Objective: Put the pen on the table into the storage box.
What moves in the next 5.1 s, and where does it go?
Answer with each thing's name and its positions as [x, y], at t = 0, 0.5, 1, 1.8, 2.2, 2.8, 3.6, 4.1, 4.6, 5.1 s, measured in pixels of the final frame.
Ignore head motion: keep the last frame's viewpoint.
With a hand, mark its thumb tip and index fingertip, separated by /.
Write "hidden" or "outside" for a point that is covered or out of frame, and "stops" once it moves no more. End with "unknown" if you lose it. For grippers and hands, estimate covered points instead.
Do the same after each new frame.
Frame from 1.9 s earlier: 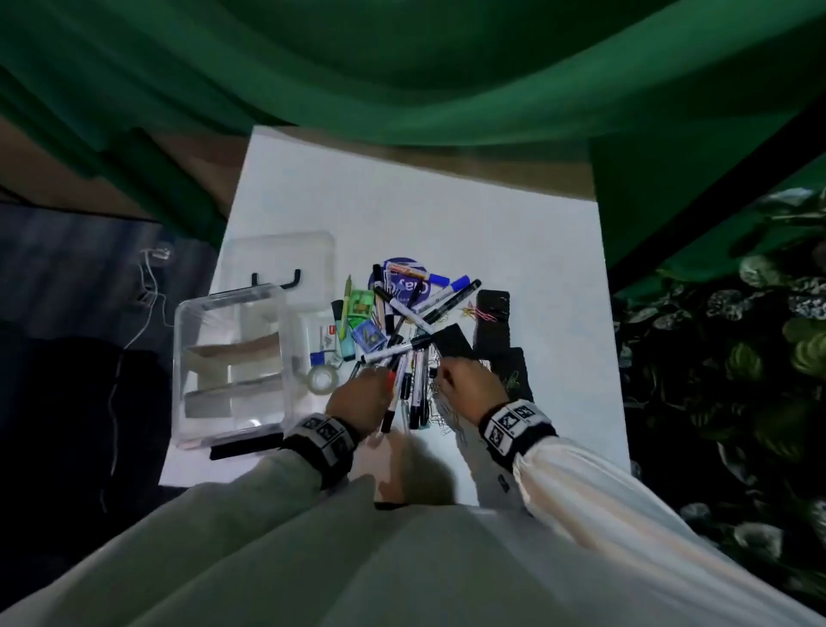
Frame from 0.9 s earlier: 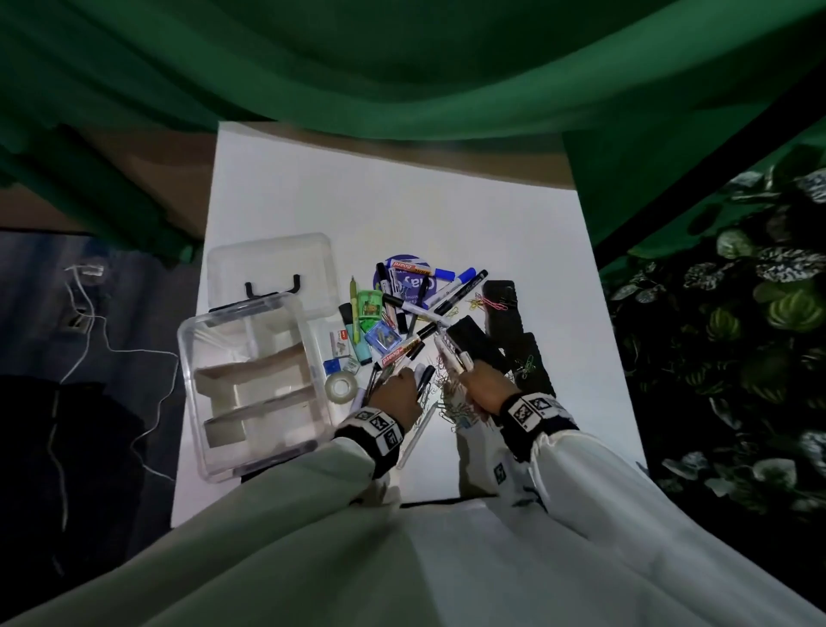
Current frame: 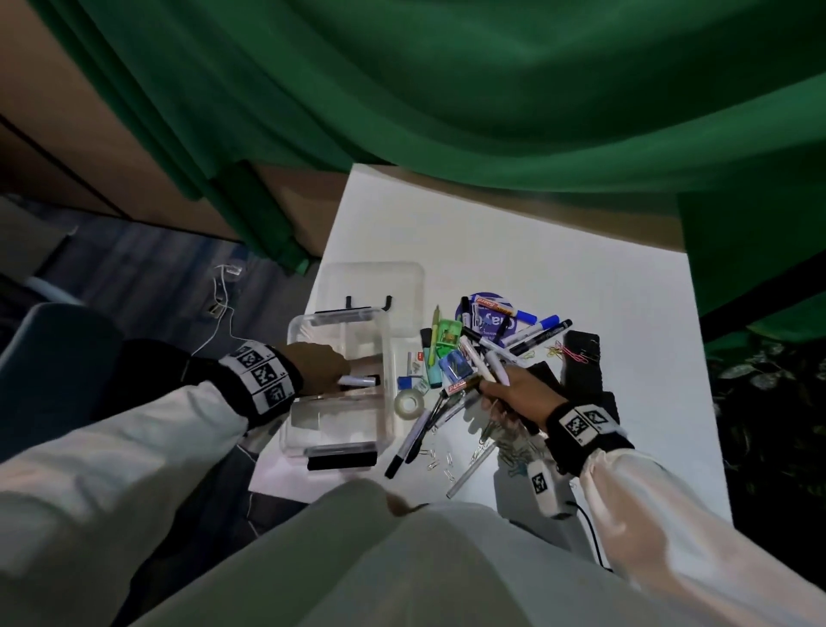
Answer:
bunch of white markers: [484, 362] [425, 362] [329, 381] [355, 384] [355, 384] [355, 384] [355, 384] hidden hidden hidden
pair of black and white pens: [416, 437] [416, 437] [426, 422] [442, 400] [442, 403] [443, 407] [351, 372] hidden hidden hidden
white marker with black print: [454, 410] hidden hidden [458, 411] [469, 410] [451, 398] [418, 329] [332, 329] [316, 382] hidden
left hand: [354, 384]/[333, 383] [376, 382]/[384, 371] [300, 349]/[311, 313] [430, 416]/[428, 413] unknown
right hand: [481, 382]/[479, 388] [427, 379]/[431, 381] [346, 377]/[344, 369] [484, 417]/[469, 393] [496, 418]/[483, 398] [461, 419]/[471, 416] [416, 350]/[418, 355] [335, 343]/[332, 341] [339, 369]/[339, 371] [439, 336]/[430, 330]

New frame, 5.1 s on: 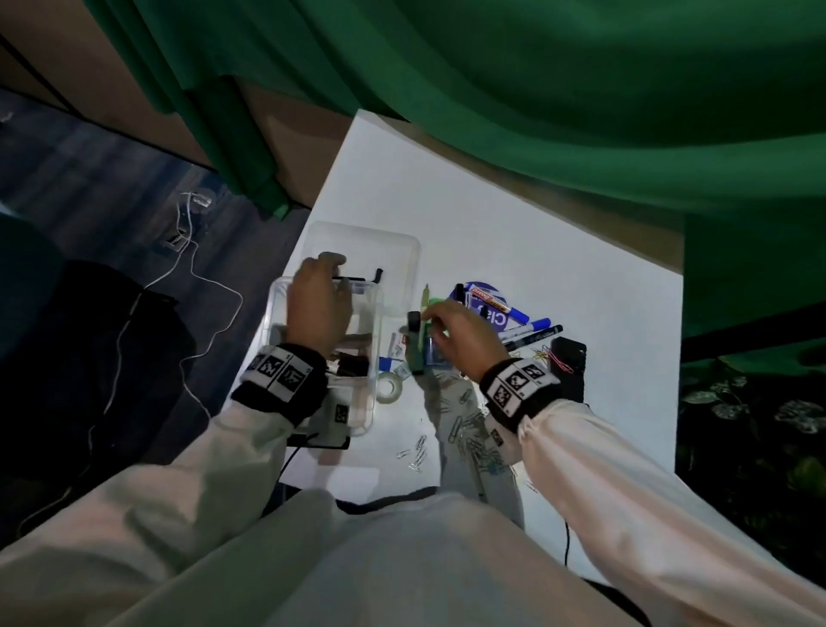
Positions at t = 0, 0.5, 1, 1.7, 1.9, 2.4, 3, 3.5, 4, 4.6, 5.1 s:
blue-capped marker with orange label: [499, 306] [499, 306] [495, 295] [507, 301] [507, 301] [520, 375] [481, 323] [412, 330] [407, 336] hidden hidden
bunch of markers and a yellow-green pencil: hidden hidden hidden [476, 317] [487, 313] [483, 305] [440, 280] [342, 363] [343, 357] hidden hidden
left hand: [339, 283]/[340, 262] [433, 331]/[428, 307] [436, 320]/[425, 326] [451, 320]/[451, 317] [494, 309]/[471, 317] [481, 333]/[469, 317] [415, 300]/[421, 292] [329, 369]/[337, 358] [320, 363]/[329, 346] [262, 315]/[253, 308] [371, 297]/[376, 275]
right hand: [433, 329]/[424, 320] [526, 347]/[511, 321] [522, 343]/[502, 322] [484, 382]/[480, 375] [507, 382]/[498, 374] [538, 383]/[539, 374] [479, 340]/[486, 336] [409, 349]/[415, 346] [398, 358]/[404, 347] [316, 357]/[299, 331] [449, 345]/[440, 343]

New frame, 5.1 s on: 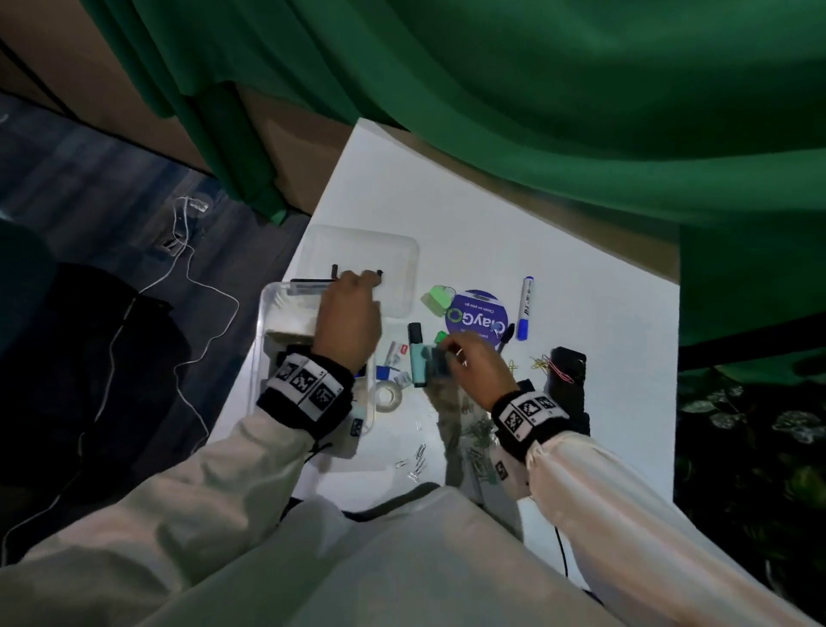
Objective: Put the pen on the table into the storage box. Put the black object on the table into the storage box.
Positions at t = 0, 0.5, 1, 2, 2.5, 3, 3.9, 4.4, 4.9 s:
black rectangular eraser: [529, 409] [529, 409] [529, 409] [529, 409] [529, 409] [529, 409] [524, 409] [499, 412] [502, 436]
black rectangular eraser: [567, 380] [567, 380] [567, 380] [567, 380] [567, 380] [567, 380] [567, 380] [551, 373] [523, 388]
white marker with blue cap: [525, 308] [526, 300] [528, 312] [438, 324] hidden hidden hidden hidden hidden
teal highlighter: [417, 354] [417, 342] [418, 330] [335, 360] [311, 367] stops
thin black pen: [499, 349] [499, 349] [499, 349] [430, 333] hidden hidden hidden hidden hidden
left hand: [372, 305]/[377, 283] [420, 347]/[413, 334] [431, 340]/[414, 330] [314, 353]/[325, 352] [257, 340]/[253, 336] [329, 316]/[329, 287] [515, 395]/[493, 379] [500, 386]/[502, 368] [538, 389]/[518, 394]
right hand: [449, 354]/[440, 351] [520, 312]/[536, 308] [525, 329]/[532, 329] [436, 350]/[439, 349] [333, 370]/[311, 356] [423, 400]/[409, 391] [518, 433]/[535, 416] [557, 396]/[582, 396] [531, 415]/[547, 412]

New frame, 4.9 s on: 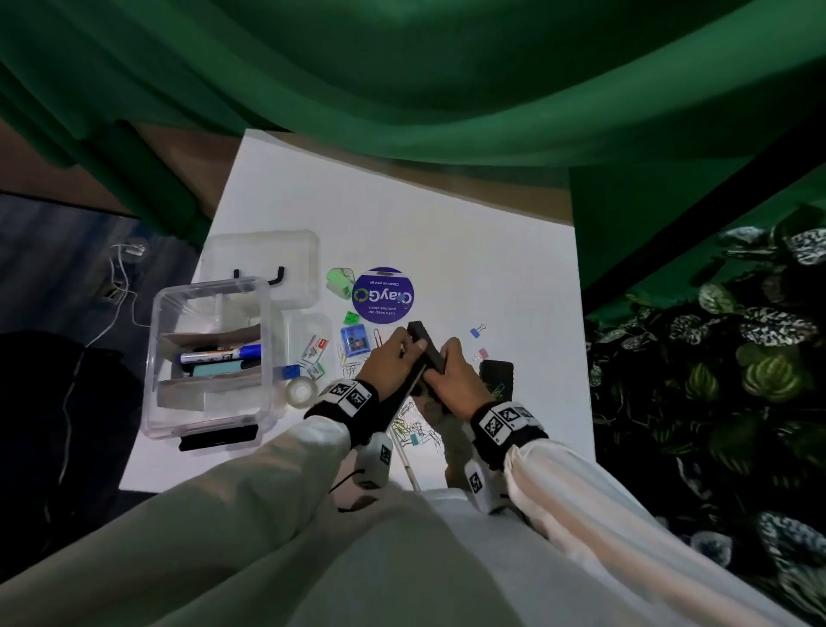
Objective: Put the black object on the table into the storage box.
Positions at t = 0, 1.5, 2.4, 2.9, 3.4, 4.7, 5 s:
black rectangular eraser: [399, 393] [353, 388] [239, 390] hidden hidden hidden hidden
black rectangular eraser: [426, 348] [382, 333] [289, 327] [285, 341] [299, 348] [222, 403] [229, 408]
black eraser with yellow edge: [497, 380] [487, 376] [304, 322] [293, 334] [307, 340] [240, 361] [269, 359]
left hand: [426, 341]/[412, 352] [373, 323]/[370, 314] [240, 311]/[254, 311] [248, 379]/[236, 380] [252, 457]/[256, 414] [170, 420]/[181, 384] [172, 415]/[187, 393]
right hand: [425, 368]/[441, 362] [472, 405]/[505, 377] [288, 345]/[305, 310] [282, 358]/[296, 327] [297, 363]/[309, 334] [241, 390]/[248, 350] [267, 394]/[276, 350]

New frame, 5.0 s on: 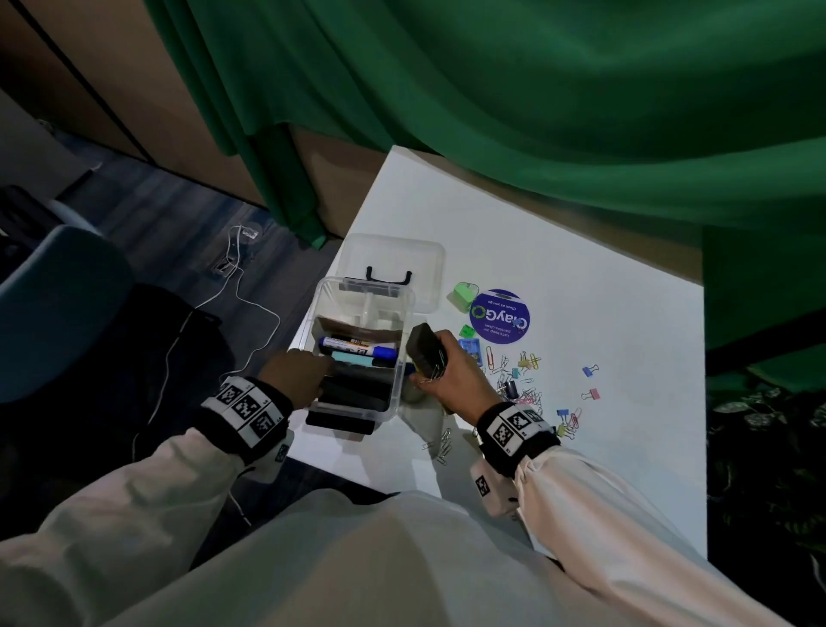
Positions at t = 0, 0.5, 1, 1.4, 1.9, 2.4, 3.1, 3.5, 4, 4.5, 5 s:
black rectangular eraser: [354, 389] [369, 391] [365, 392] [366, 392] [370, 392] hidden hidden hidden hidden hidden [364, 395]
black eraser with yellow edge: [427, 352] [437, 356] [437, 366] [439, 369] [439, 370] [444, 372] [466, 354] [469, 345] [477, 352] [461, 357] [414, 348]
left hand: [318, 383]/[328, 366] [356, 385]/[358, 382] [350, 383]/[355, 377] [357, 383]/[368, 379] [360, 379]/[359, 381] [440, 342]/[431, 354] [440, 315]/[437, 323] [453, 314]/[451, 321] [452, 312]/[449, 317] [437, 323]/[437, 324] [380, 314]/[381, 321]
right hand: [411, 383]/[423, 345] [422, 383]/[438, 347] [423, 394]/[437, 357] [425, 397]/[440, 358] [426, 399]/[439, 361] [425, 401]/[441, 355] [505, 402]/[487, 372] [466, 367]/[467, 344] [496, 390]/[493, 388] [478, 384]/[476, 381] [415, 379]/[424, 341]

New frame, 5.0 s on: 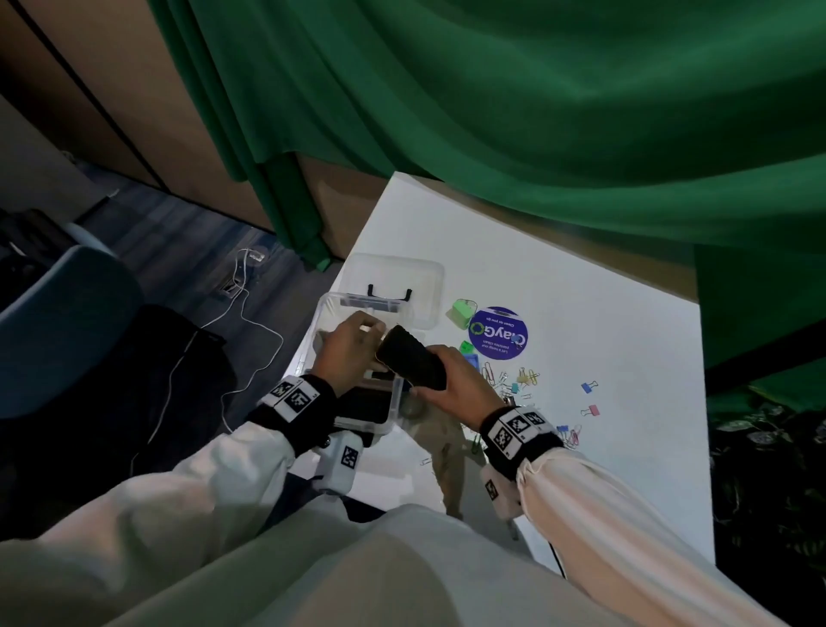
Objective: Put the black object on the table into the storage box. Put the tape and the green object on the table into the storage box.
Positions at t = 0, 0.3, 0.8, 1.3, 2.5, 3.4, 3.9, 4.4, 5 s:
black eraser with yellow edge: [412, 358] [409, 359] [389, 365] [389, 369] [351, 381] [342, 402] [328, 387] stops
green sharpener: [463, 312] [463, 312] [463, 312] [463, 312] [463, 312] [463, 312] [463, 312] [463, 308] [470, 332]
blue sharpener: [467, 367] [467, 367] [467, 367] [467, 367] [467, 367] [467, 367] [472, 367] [478, 367] [503, 364]
left hand: [379, 326]/[380, 332] [344, 389]/[343, 404] [341, 394]/[344, 390] [326, 398]/[333, 382] [338, 337]/[332, 357] [329, 405]/[328, 410] [418, 369]/[410, 375] [472, 324]/[471, 300] [482, 315]/[470, 320]
right hand: [413, 390]/[423, 353] [406, 387]/[419, 361] [385, 392]/[401, 368] [378, 403]/[399, 377] [361, 411]/[367, 358] [385, 384]/[397, 341] [469, 374]/[457, 353] [477, 385]/[476, 361] [512, 364]/[498, 357]

